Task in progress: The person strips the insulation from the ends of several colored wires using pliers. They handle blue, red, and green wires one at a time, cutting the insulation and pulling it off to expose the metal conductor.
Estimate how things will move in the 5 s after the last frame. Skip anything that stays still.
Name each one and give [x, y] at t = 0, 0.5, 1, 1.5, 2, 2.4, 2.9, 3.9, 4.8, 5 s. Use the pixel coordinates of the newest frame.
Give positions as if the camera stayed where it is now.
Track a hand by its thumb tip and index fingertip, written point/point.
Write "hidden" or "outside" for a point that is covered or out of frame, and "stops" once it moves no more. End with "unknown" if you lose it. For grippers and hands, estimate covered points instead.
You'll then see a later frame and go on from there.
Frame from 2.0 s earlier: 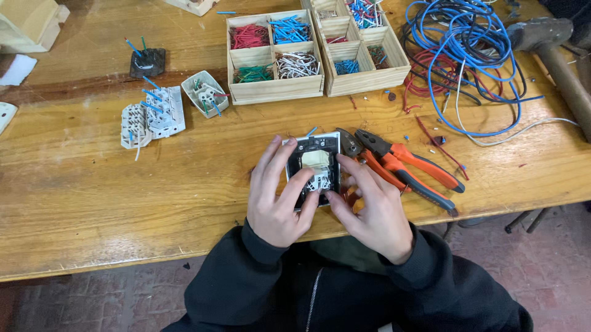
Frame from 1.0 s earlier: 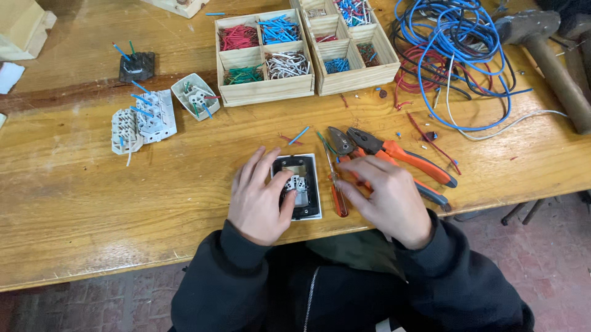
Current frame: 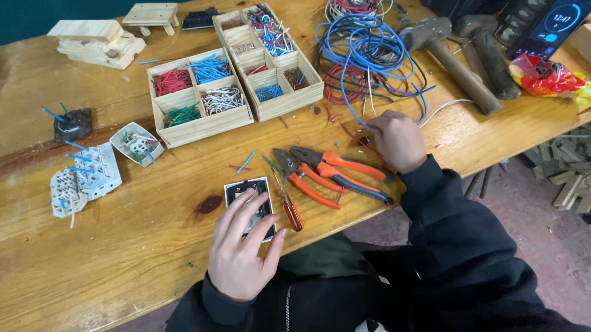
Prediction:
length of blue wire: [363, 123] [323, 263] [264, 300] [252, 284] [234, 262] [236, 264] [232, 264] [254, 258] [242, 247] [231, 245]
orange and gray combination pliers: [336, 168] [336, 168] [336, 168] [336, 161] [338, 231] [315, 252] [308, 246] [312, 245] [299, 239] [293, 238]
left hand: [283, 227]/[277, 219] [287, 247]/[281, 211] [275, 231]/[290, 225] [275, 234]/[281, 236] [271, 241]/[279, 238] [275, 240]/[283, 236] [269, 237]/[273, 234] [283, 236]/[285, 238] [266, 219]/[274, 223] [259, 217]/[266, 226]
right hand: [372, 130]/[368, 126] [339, 267]/[341, 263] [316, 240]/[318, 231] [332, 175]/[345, 173] [338, 254]/[309, 235] [306, 267]/[304, 261] [294, 266]/[298, 236] [294, 250]/[306, 244] [294, 241]/[292, 231] [292, 240]/[291, 230]

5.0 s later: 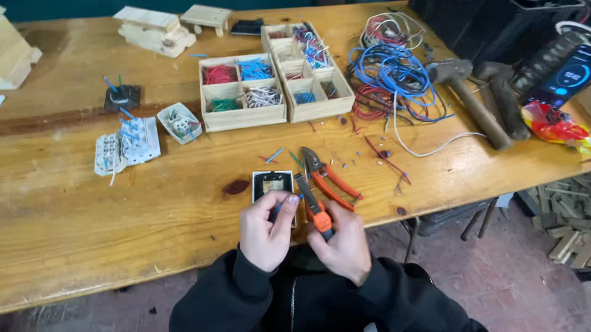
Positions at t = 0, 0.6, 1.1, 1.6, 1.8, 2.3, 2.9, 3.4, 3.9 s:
length of blue wire: [279, 207] [326, 326] [298, 276] [293, 271] [292, 270] [293, 269] [286, 262] stops
orange and gray combination pliers: [321, 220] [341, 209] [378, 151] [382, 150] [382, 150] [362, 155] stops
orange-handled pruning shears: [325, 176] [325, 176] [325, 176] [325, 176] [325, 176] [325, 176] [333, 165] [342, 167] [345, 173]
left hand: [293, 197]/[296, 207] [314, 234]/[323, 252] [296, 202]/[307, 206] [298, 202]/[308, 206] [296, 201]/[307, 206] [295, 209]/[302, 204] stops
right hand: [314, 227]/[314, 218] [342, 231]/[333, 199] [369, 157]/[371, 159] [381, 143]/[368, 155] [376, 146]/[371, 152] [359, 167]/[366, 145] [334, 195]/[342, 163] [336, 198]/[347, 151] [334, 205]/[344, 161]

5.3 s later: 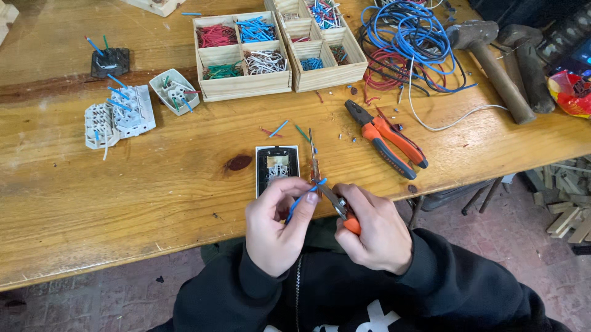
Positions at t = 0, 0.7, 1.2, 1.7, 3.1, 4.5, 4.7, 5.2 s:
length of blue wire: [294, 208] [289, 310] [313, 297] [282, 307] [325, 243] [331, 205] [328, 199] [332, 204]
orange-handled pruning shears: [348, 217] [350, 215] [351, 210] [356, 223] [356, 196] [404, 169] [405, 169] [377, 174]
left hand: [313, 195]/[312, 189] [324, 222]/[329, 226] [318, 213]/[319, 212] [341, 250]/[349, 260] [322, 239]/[341, 208] [334, 207]/[338, 216] [333, 203]/[340, 213] [337, 205]/[343, 214]
right hand: [342, 224]/[334, 196] [340, 217]/[334, 190] [335, 202]/[333, 186] [345, 246]/[329, 204] [341, 205]/[330, 200] [388, 169]/[384, 152] [388, 171]/[383, 155] [365, 174]/[358, 162]

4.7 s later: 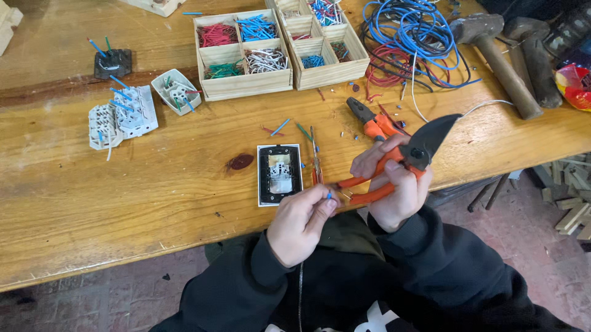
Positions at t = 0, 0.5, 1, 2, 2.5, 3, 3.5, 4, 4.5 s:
length of blue wire: [329, 196] [333, 201] [335, 203] [318, 230] [306, 198] [322, 189] [305, 258] [306, 265] [301, 257]
orange and gray combination pliers: [380, 128] [380, 128] [380, 128] [380, 128] [384, 130] [403, 136] [406, 177] [400, 177] [389, 188]
orange-handled pruning shears: [403, 164] [375, 170] [368, 177] [345, 148] stops
left hand: [334, 199]/[341, 210] [337, 201]/[344, 210] [337, 203]/[344, 210] [331, 198]/[333, 186] [323, 186]/[334, 186] [320, 193]/[328, 179] [315, 198]/[324, 202] [316, 199]/[323, 203] [314, 195]/[317, 197]
right hand: [388, 167]/[384, 150] [365, 170]/[358, 159] [354, 179]/[346, 167] [335, 159]/[347, 132] [368, 143]/[382, 121] [396, 135]/[382, 123] [401, 170]/[374, 154] [393, 167]/[367, 156] [383, 191]/[363, 169]

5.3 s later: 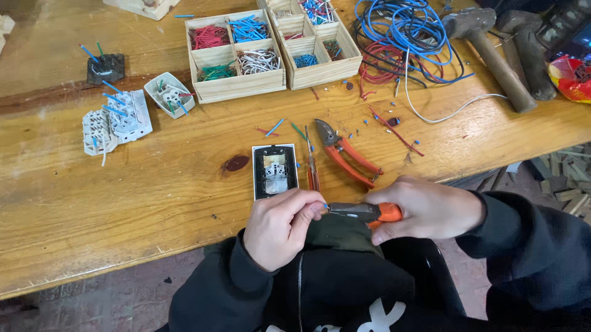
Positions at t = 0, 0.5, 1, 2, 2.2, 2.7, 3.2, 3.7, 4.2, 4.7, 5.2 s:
length of blue wire: [326, 207] [296, 253] [293, 260] [316, 198] [300, 227] [299, 291] [291, 283] [316, 202] [313, 198] [298, 288] [298, 298]
orange and gray combination pliers: [388, 213] [384, 184] [384, 180] [382, 202] [382, 183] [387, 169] [383, 173] [379, 181] [378, 195] [384, 168] [382, 174]
left hand: [320, 202]/[326, 209] [304, 192]/[314, 205] [304, 190]/[317, 203] [311, 196]/[317, 202] [303, 191]/[313, 205] [311, 200]/[318, 220] [310, 199]/[318, 218] [309, 200]/[314, 205] [304, 193]/[313, 205] [307, 195]/[318, 218] [307, 196]/[317, 223]
right hand: [369, 242]/[389, 225] [384, 192]/[361, 176] [381, 166]/[363, 164] [358, 215]/[353, 200] [371, 192]/[355, 174] [372, 155]/[359, 155] [369, 157]/[357, 162] [371, 164]/[364, 167] [357, 207]/[353, 190] [370, 153]/[355, 153] [366, 153]/[361, 164]

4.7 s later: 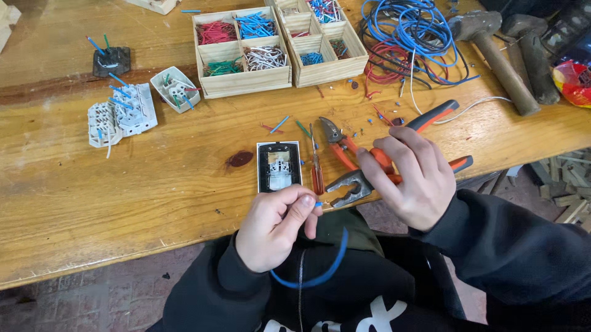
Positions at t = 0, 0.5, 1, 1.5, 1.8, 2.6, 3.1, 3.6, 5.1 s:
length of blue wire: [301, 285] [301, 296] [318, 204] [302, 242] [295, 281] [321, 200] [297, 264] [300, 291] [302, 224]
orange and gray combination pliers: [390, 168] [388, 174] [382, 200] [384, 187] [389, 171] [386, 200] [385, 171] [388, 171] [389, 211]
left hand: [312, 192]/[322, 216] [311, 194]/[321, 221] [312, 195]/[319, 204] [309, 197]/[314, 206] [311, 197]/[316, 217] [313, 200]/[318, 199] [309, 196]/[316, 205] [313, 198]/[317, 220] [307, 200]/[314, 203]
right hand: [375, 152]/[360, 153] [372, 152]/[367, 163] [370, 203]/[366, 195] [379, 201]/[352, 181] [372, 157]/[358, 157] [363, 206]/[366, 201] [375, 160]/[361, 158] [381, 150]/[363, 158] [380, 252]/[376, 225]

